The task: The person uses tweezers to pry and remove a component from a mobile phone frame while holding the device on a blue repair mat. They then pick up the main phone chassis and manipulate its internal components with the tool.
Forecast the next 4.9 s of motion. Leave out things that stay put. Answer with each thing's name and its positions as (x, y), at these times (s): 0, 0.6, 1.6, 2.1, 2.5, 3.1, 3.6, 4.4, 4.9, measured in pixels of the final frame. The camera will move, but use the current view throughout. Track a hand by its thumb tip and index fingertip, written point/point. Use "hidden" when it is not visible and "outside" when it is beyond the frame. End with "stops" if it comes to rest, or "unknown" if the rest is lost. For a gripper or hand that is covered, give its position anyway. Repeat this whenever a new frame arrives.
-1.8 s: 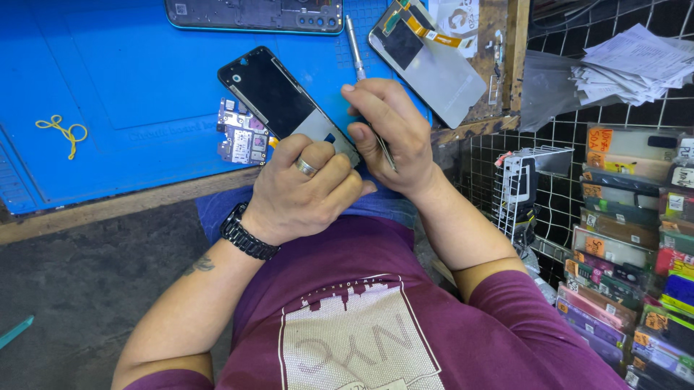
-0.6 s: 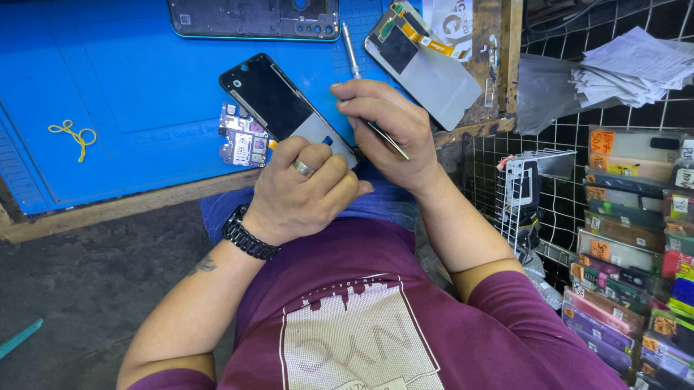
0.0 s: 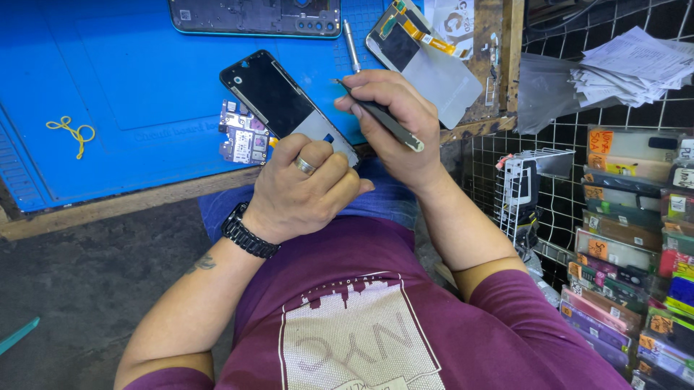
dark metal tweezers: (380, 114) (347, 123) (332, 132) (329, 131) (329, 130) (335, 134) (329, 131) (336, 134) (330, 132)
right hand: (355, 107)/(355, 92) (326, 115)/(323, 104) (323, 129)/(309, 109) (315, 124)/(304, 104) (313, 122)/(301, 102) (319, 128)/(310, 107) (318, 125)/(302, 105) (322, 129)/(308, 111) (316, 125)/(304, 108)

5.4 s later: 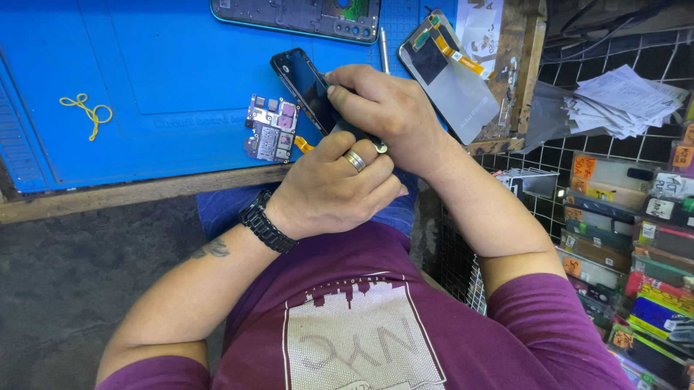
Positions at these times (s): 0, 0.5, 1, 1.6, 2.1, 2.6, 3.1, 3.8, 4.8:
dark metal tweezers: (358, 120) (375, 111) (377, 134) (382, 130) (372, 130) (363, 121) (369, 128) stops
right hand: (338, 111)/(329, 88) (353, 99)/(351, 85) (358, 130)/(353, 101) (363, 125)/(359, 103) (355, 121)/(347, 97) (348, 113)/(340, 88) (356, 119)/(344, 95) (356, 118)/(344, 91) (358, 121)/(346, 97)

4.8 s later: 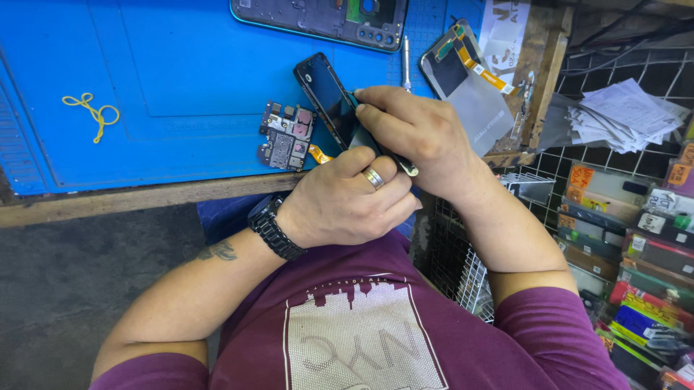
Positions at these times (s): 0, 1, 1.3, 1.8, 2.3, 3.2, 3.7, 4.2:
dark metal tweezers: (385, 140) (374, 120) (371, 115) (369, 110) (392, 129) (387, 122) (394, 125) (392, 117)
right hand: (370, 133)/(360, 107) (360, 110)/(348, 86) (359, 104)/(347, 83) (357, 92)/(341, 74) (363, 113)/(364, 101) (365, 109)/(360, 93) (362, 113)/(359, 99) (357, 103)/(353, 90)

